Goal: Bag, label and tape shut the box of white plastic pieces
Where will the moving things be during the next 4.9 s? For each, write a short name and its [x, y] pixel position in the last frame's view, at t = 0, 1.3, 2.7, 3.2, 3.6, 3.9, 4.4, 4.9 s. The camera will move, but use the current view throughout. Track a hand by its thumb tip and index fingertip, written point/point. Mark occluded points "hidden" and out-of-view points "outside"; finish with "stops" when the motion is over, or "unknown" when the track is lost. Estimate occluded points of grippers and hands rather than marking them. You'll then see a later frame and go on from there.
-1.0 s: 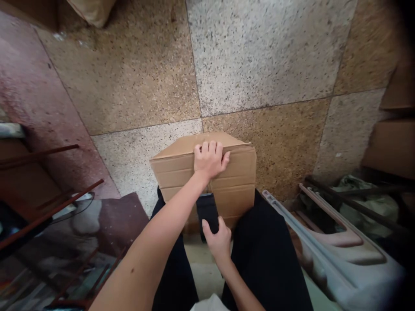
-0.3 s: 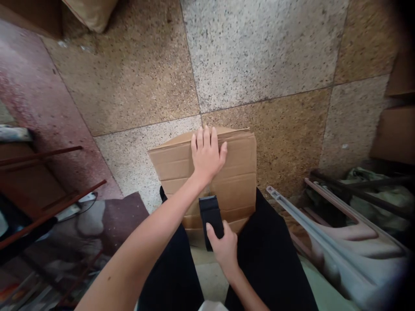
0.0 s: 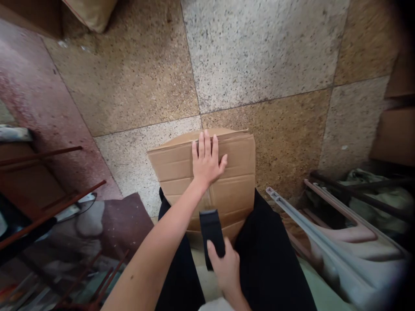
brown cardboard box: [206, 181] [203, 185] [207, 191] [206, 185] [205, 182] [204, 185] [206, 191] [207, 187]
black tape dispenser: [211, 233] [211, 243] [217, 255] [221, 262] [217, 255] [218, 253] [219, 260] [220, 269]
left hand: [225, 156]/[215, 137] [224, 173]/[215, 155] [228, 202]/[219, 185] [229, 200]/[220, 184] [228, 200]/[219, 185] [229, 201]/[220, 185] [231, 214]/[222, 198] [232, 216]/[225, 200]
right hand: [210, 239]/[215, 245] [207, 249]/[212, 251] [215, 260]/[218, 259] [219, 268]/[222, 272] [216, 263]/[220, 266] [216, 261]/[220, 264] [216, 262]/[219, 261] [219, 275]/[222, 277]

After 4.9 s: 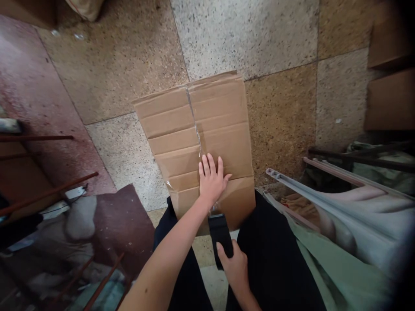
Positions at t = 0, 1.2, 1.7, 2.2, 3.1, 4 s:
brown cardboard box: [200, 145] [199, 147] [201, 143] [200, 144] [205, 168] [214, 184]
black tape dispenser: [220, 237] [220, 239] [224, 258] [224, 249] [225, 251] [222, 237]
left hand: [229, 175]/[219, 158] [229, 185]/[222, 168] [233, 194]/[226, 177] [233, 205]/[228, 189] [236, 212]/[232, 195] [236, 218]/[230, 203]
right hand: [219, 241]/[223, 246] [219, 245]/[223, 250] [223, 261]/[227, 266] [221, 250]/[224, 252] [224, 258]/[227, 263] [223, 240]/[224, 244]

